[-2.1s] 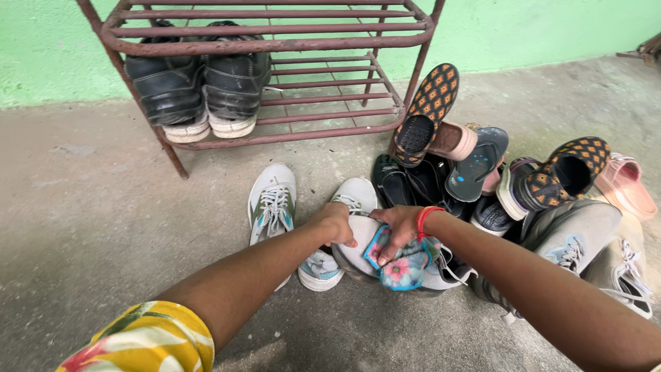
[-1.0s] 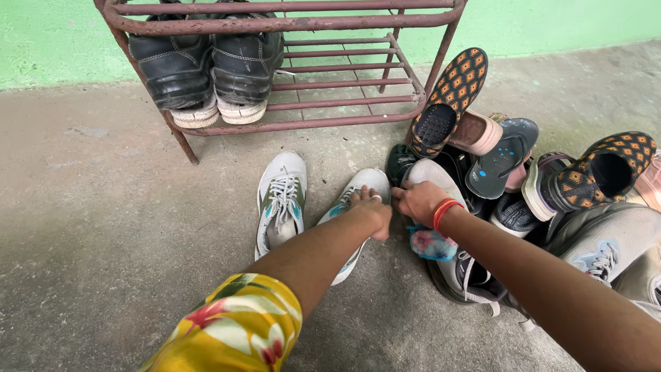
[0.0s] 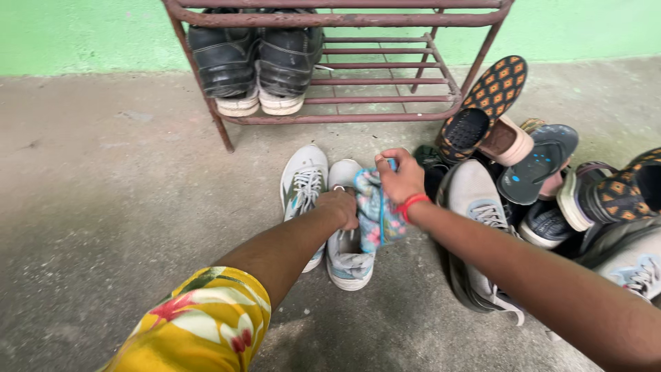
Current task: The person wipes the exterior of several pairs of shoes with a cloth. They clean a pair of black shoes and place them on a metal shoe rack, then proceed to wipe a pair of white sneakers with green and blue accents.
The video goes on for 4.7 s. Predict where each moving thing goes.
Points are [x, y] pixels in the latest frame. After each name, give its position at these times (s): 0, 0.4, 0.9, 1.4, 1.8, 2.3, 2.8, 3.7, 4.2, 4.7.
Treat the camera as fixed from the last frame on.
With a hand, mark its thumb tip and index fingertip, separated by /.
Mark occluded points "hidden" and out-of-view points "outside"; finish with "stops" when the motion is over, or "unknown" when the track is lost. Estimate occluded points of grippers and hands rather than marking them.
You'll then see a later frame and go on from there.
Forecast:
blue floral cloth: [376, 210] [360, 225] [376, 190] [346, 200] [346, 190] [343, 199] [336, 189] [353, 158] [345, 187] [349, 180]
white sneaker with green and blue accents: [349, 225] [353, 236] [349, 231] [346, 240] stops
left hand: [354, 222]/[346, 197] [348, 250]/[346, 210] [330, 228]/[328, 185] [335, 222]/[333, 214] [332, 225]/[334, 213] [332, 227]/[329, 208] [332, 228]/[329, 213] stops
right hand: [381, 158]/[387, 157] [357, 227]/[357, 209] [377, 180]/[385, 173] [344, 218]/[350, 204] [348, 201]/[354, 189] [354, 209]/[353, 203] [347, 203]/[345, 189] [357, 183]/[359, 166] [350, 209]/[349, 196] [348, 201]/[353, 182]

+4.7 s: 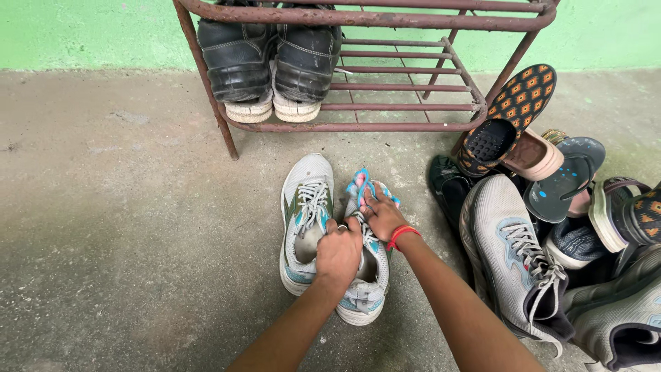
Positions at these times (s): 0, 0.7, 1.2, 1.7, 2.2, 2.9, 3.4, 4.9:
blue floral cloth: [362, 187] [385, 170] [357, 196] [362, 188] [367, 193] [363, 202] [373, 192] [368, 187]
right hand: [362, 210]/[366, 189] [389, 185]/[385, 182] [371, 215]/[369, 202] [365, 210]/[366, 193] [386, 203]/[379, 194] [379, 221]/[373, 208] [378, 221]/[374, 203] [367, 214]/[368, 190]

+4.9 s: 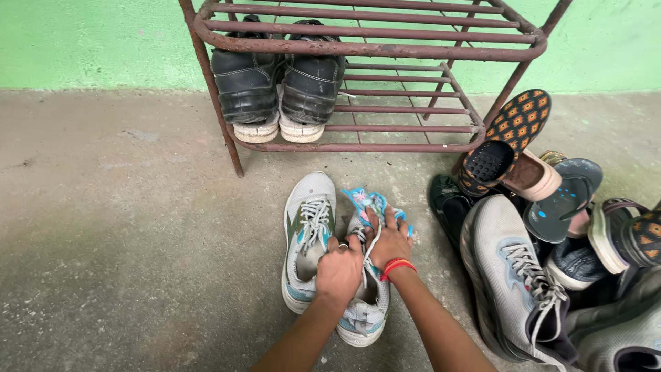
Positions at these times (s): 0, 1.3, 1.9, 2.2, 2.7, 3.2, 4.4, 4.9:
blue floral cloth: [369, 205] [385, 204] [371, 218] [371, 228] [362, 231] [365, 236] [363, 224] [361, 228]
right hand: [367, 232]/[368, 208] [394, 227]/[395, 208] [385, 243]/[389, 221] [387, 254]/[389, 236] [379, 260]/[381, 244] [379, 267]/[384, 247] [377, 254]/[379, 231] [376, 259]/[380, 235]

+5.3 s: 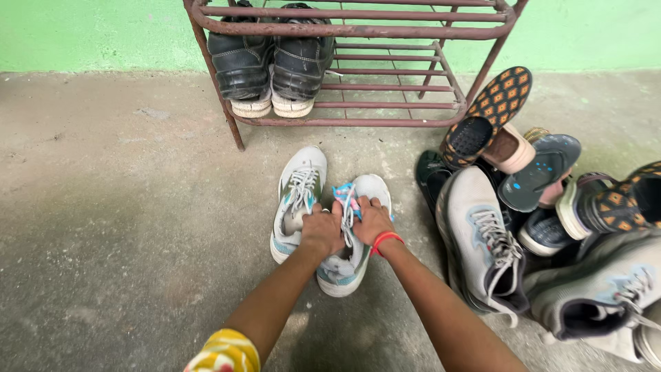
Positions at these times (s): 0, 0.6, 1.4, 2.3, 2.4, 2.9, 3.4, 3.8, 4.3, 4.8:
blue floral cloth: [347, 197] [351, 202] [325, 211] [332, 195] [345, 185] [340, 195] [326, 208] [329, 202] [354, 193] [332, 196]
white sneaker with green and blue accents: [353, 238] [351, 240] [344, 223] [341, 230] [339, 229] [338, 229] [338, 227] [337, 228] [344, 229] [335, 227]
white sneaker with green and blue accents: [299, 200] [299, 200] [281, 193] stops
left hand: [341, 235]/[332, 205] [335, 229]/[335, 213] [307, 218]/[304, 222] [333, 218]/[319, 234] [331, 219]/[320, 234] [322, 216]/[314, 225] [319, 217]/[310, 223] [317, 215]/[308, 223] [331, 216]/[319, 222] [319, 212]/[310, 223]
right hand: [356, 221]/[360, 202] [359, 210]/[366, 219] [329, 220]/[332, 208] [339, 200]/[343, 191] [349, 188]/[355, 180] [345, 201]/[351, 195] [332, 218]/[339, 208] [333, 211]/[341, 202] [357, 199]/[365, 192] [338, 208]/[343, 189]

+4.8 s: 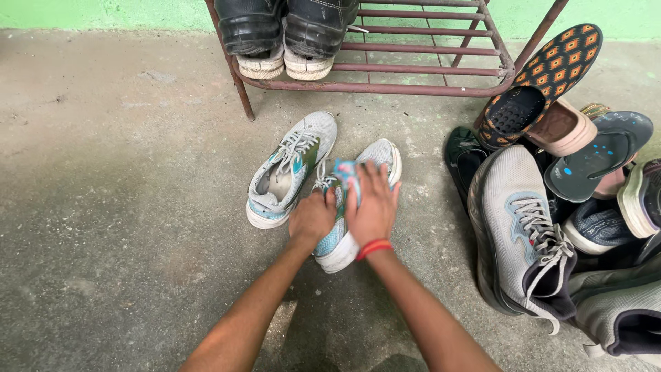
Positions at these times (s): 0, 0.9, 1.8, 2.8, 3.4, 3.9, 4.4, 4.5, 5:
blue floral cloth: [347, 174] [369, 170] [374, 180] [404, 155] [397, 182] [375, 167] [378, 161] [370, 170] [344, 175]
left hand: [331, 191]/[321, 203] [334, 194]/[323, 206] [371, 220]/[341, 217] [360, 231]/[353, 221] [370, 235]/[348, 224] [395, 241]/[365, 235] [365, 223]/[360, 222] [364, 233]/[360, 225] [362, 238]/[364, 215]
right hand: [353, 187]/[360, 166] [367, 183]/[368, 164] [377, 192]/[382, 173] [402, 157]/[421, 142] [413, 180]/[402, 164] [378, 174]/[381, 166] [387, 162]/[385, 156] [370, 174]/[380, 160] [336, 183]/[349, 173]

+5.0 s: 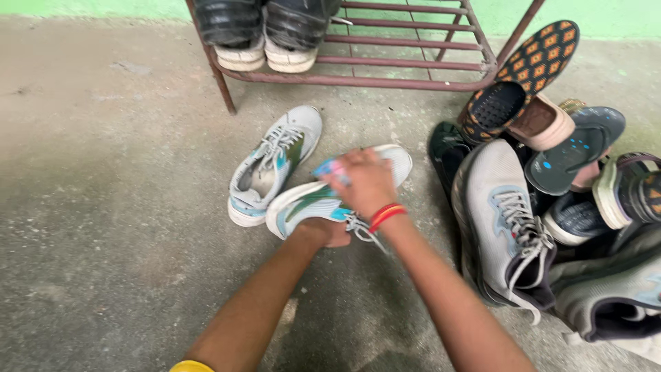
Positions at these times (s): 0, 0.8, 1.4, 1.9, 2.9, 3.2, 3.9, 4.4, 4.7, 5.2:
blue floral cloth: [332, 172] [361, 161] [374, 152] [372, 152] [367, 155] [388, 155] [402, 149] [386, 163] [363, 180] [372, 187]
white sneaker with green and blue accents: [330, 196] [335, 198] [332, 196] [332, 196] [332, 195] [333, 195] [337, 197] [336, 199] [338, 198] [343, 186]
left hand: [350, 234]/[352, 212] [349, 233]/[347, 222] [343, 232]/[344, 220] [345, 229]/[345, 217] [347, 229]/[344, 221] [346, 229]/[341, 220] [350, 227]/[343, 218] [357, 224]/[350, 216] [354, 201]/[349, 198] [361, 229]/[338, 220]
right hand: [324, 179]/[337, 169] [358, 170]/[367, 158] [383, 163]/[379, 146] [386, 172]/[371, 145] [375, 170]/[382, 142] [384, 178]/[395, 151] [394, 160]/[406, 145] [384, 181]/[389, 158] [361, 193]/[363, 183] [363, 202]/[363, 196]

